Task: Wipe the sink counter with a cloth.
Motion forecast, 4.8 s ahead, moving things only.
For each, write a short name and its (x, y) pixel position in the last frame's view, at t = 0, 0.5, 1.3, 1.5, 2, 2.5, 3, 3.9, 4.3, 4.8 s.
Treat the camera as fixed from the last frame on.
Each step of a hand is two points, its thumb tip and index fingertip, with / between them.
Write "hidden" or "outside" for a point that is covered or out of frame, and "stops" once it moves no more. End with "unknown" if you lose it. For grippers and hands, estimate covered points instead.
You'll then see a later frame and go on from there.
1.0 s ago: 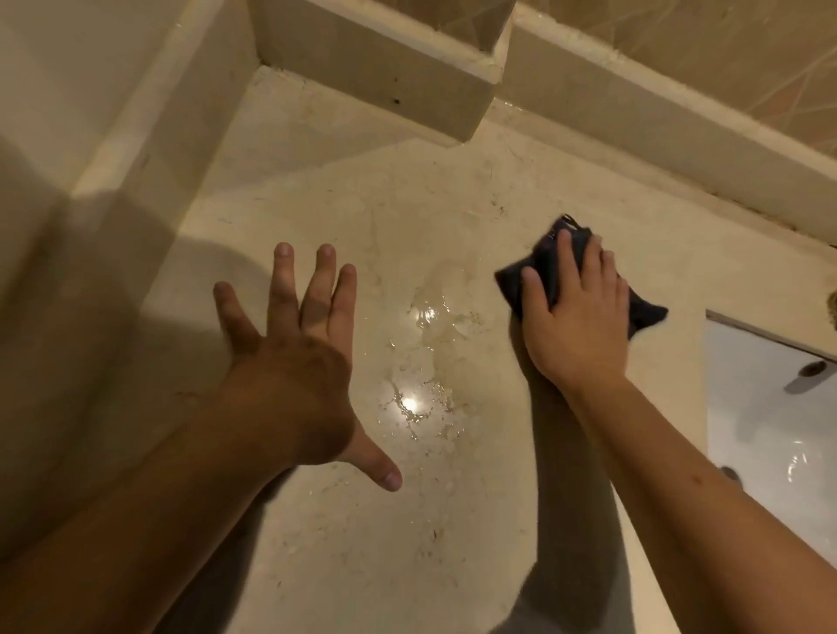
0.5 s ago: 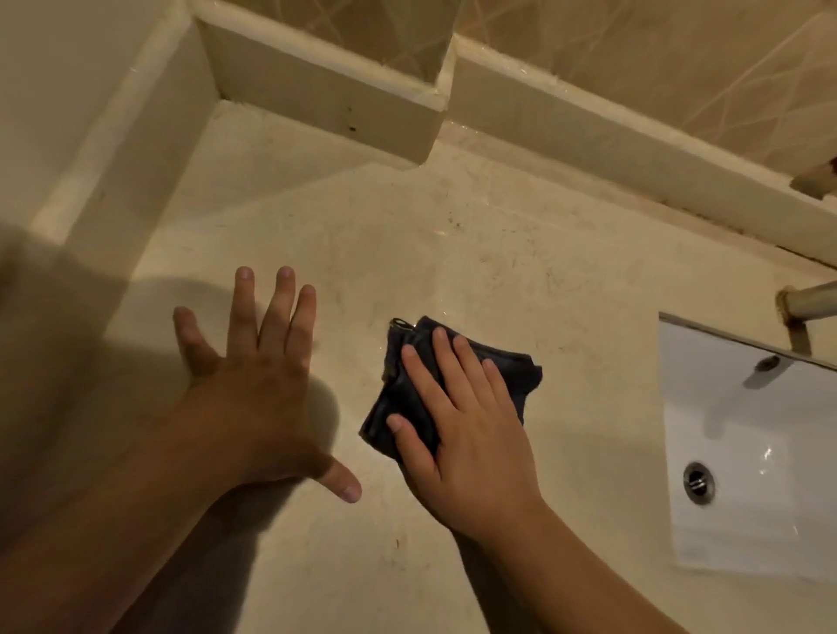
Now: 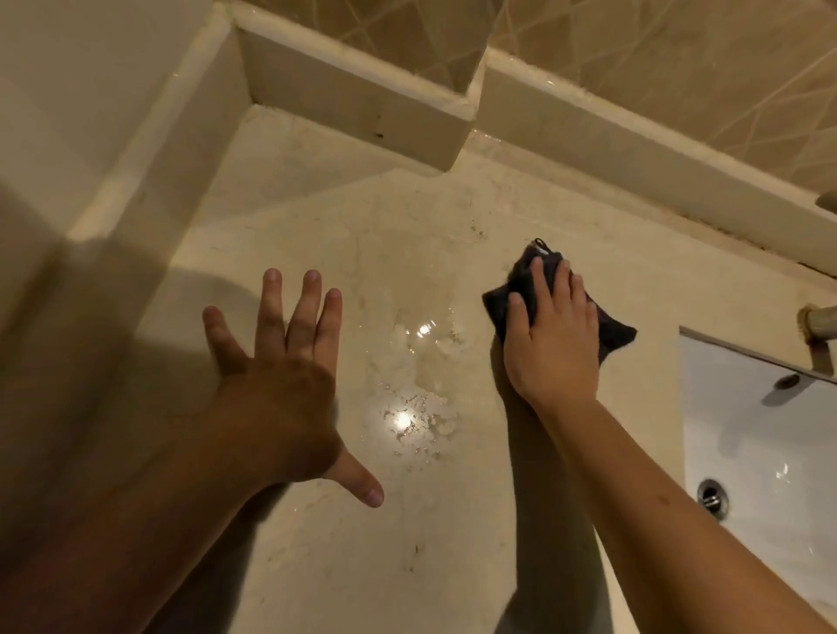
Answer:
dark cleaning cloth: (552, 303) (514, 371) (423, 319) (428, 321) (630, 371) (378, 372) (637, 453) (620, 506) (482, 592) (541, 582)
right hand: (522, 294)/(542, 262) (481, 379)/(483, 331) (365, 334)/(394, 278) (381, 340)/(404, 288) (632, 350)/(628, 325) (339, 411)/(356, 359) (653, 428)/(632, 411) (601, 521)/(595, 493) (485, 584)/(462, 534) (520, 625)/(519, 586)

